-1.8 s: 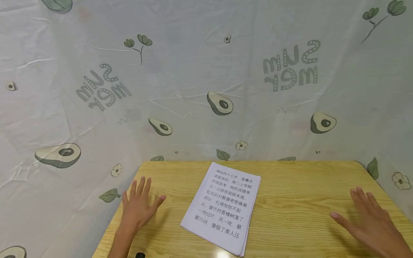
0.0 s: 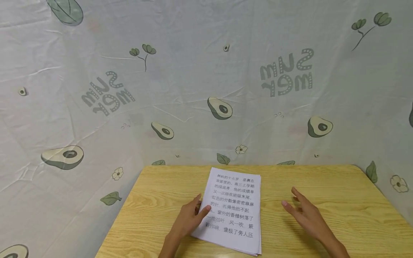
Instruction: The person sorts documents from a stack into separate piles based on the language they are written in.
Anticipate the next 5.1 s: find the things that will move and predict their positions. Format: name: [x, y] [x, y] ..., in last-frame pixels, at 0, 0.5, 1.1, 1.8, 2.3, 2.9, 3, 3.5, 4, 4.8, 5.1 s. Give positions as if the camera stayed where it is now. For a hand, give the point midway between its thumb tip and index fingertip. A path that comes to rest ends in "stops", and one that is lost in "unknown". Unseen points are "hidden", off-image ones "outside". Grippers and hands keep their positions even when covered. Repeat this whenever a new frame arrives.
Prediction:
stack of printed papers: [230, 209] [241, 209] [248, 209] stops
sheet with Chinese text: [230, 209] [241, 208] [247, 208] [248, 209] [248, 208] [248, 208] [248, 208] [248, 208] [249, 207] [248, 207] [250, 203]
left hand: [209, 200] [217, 196] [227, 195] stops
right hand: [292, 194] [282, 196] [274, 199] [275, 200] [278, 203] [277, 204] [277, 203] [277, 203] [277, 202] [275, 203] [278, 201]

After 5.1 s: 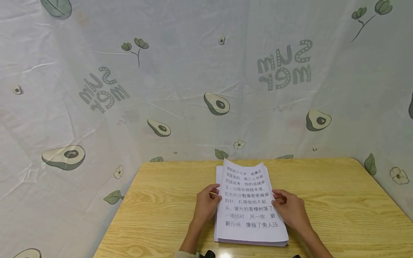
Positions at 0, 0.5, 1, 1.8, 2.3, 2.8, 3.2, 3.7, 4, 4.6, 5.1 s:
sheet with Chinese text: [248, 199] [245, 196] [236, 192] [210, 192] [197, 195] [190, 198] [189, 200] stops
left hand: [224, 191] [221, 189] [213, 186] [188, 187] [177, 189] [171, 191] [170, 192] [169, 194] [166, 193] [189, 185] [208, 183]
right hand: [276, 196] [276, 193] [266, 190] [239, 190] [226, 193] [218, 196] [217, 197] [216, 199] [221, 197] [251, 192] [273, 189]

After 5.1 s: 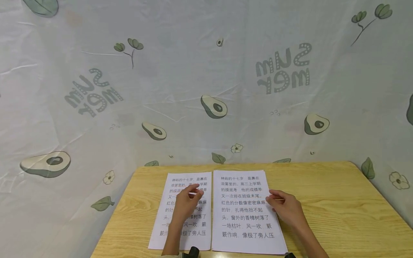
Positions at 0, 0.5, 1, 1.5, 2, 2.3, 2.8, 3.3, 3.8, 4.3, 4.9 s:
sheet with Chinese text: [245, 209] [245, 209] [245, 209] [245, 209] [245, 209] [245, 209] [246, 210] [246, 210] [245, 206] [236, 204] [212, 206]
left hand: [205, 188] [218, 190] [220, 193] [221, 196] [222, 194] [222, 194] [225, 194] [224, 195] [222, 194] [213, 193] [190, 194]
right hand: [272, 194] [277, 198] [274, 201] [273, 202] [272, 201] [273, 202] [273, 200] [274, 200] [274, 198] [266, 195] [241, 196]

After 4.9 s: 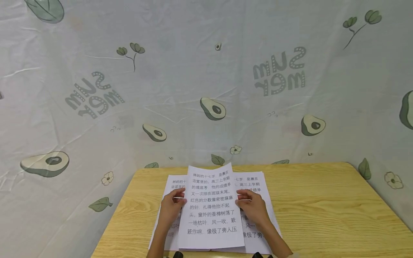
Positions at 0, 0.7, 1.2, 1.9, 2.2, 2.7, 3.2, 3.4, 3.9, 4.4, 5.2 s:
sheet with Chinese text: [211, 206] [192, 207] [186, 208] stops
left hand: [190, 195] [172, 196] [165, 197] [164, 197] [166, 195] [197, 192] [216, 193] [219, 194] [219, 197] stops
right hand: [240, 197] [221, 198] [214, 200] [213, 201] [219, 201] [237, 199] [257, 197] [263, 197] [272, 200] stops

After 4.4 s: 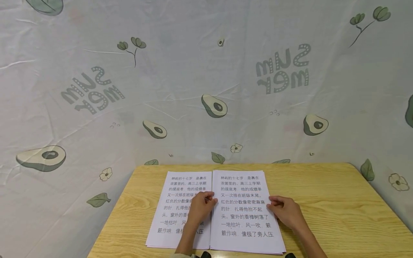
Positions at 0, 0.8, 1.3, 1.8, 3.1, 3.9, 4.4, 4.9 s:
sheet with Chinese text: [243, 209] [243, 209] [243, 208] [243, 206] [235, 203] [207, 205] [195, 204] [186, 204]
left hand: [220, 197] [221, 196] [222, 196] [220, 195] [211, 193] [185, 194] [174, 195] [165, 195]
right hand: [272, 201] [272, 200] [271, 199] [273, 198] [265, 194] [237, 198] [225, 197] [215, 197]

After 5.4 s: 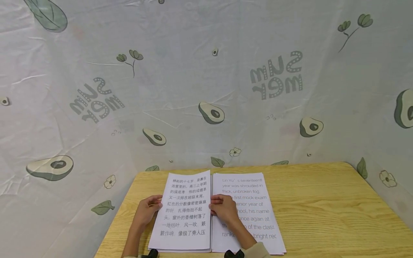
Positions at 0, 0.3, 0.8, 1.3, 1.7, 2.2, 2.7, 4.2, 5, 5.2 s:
left hand: [165, 201] [166, 201] [167, 198] [194, 195] [210, 196] [219, 198] stops
right hand: [213, 202] [213, 203] [226, 200] [253, 197] [267, 197] [273, 201] stops

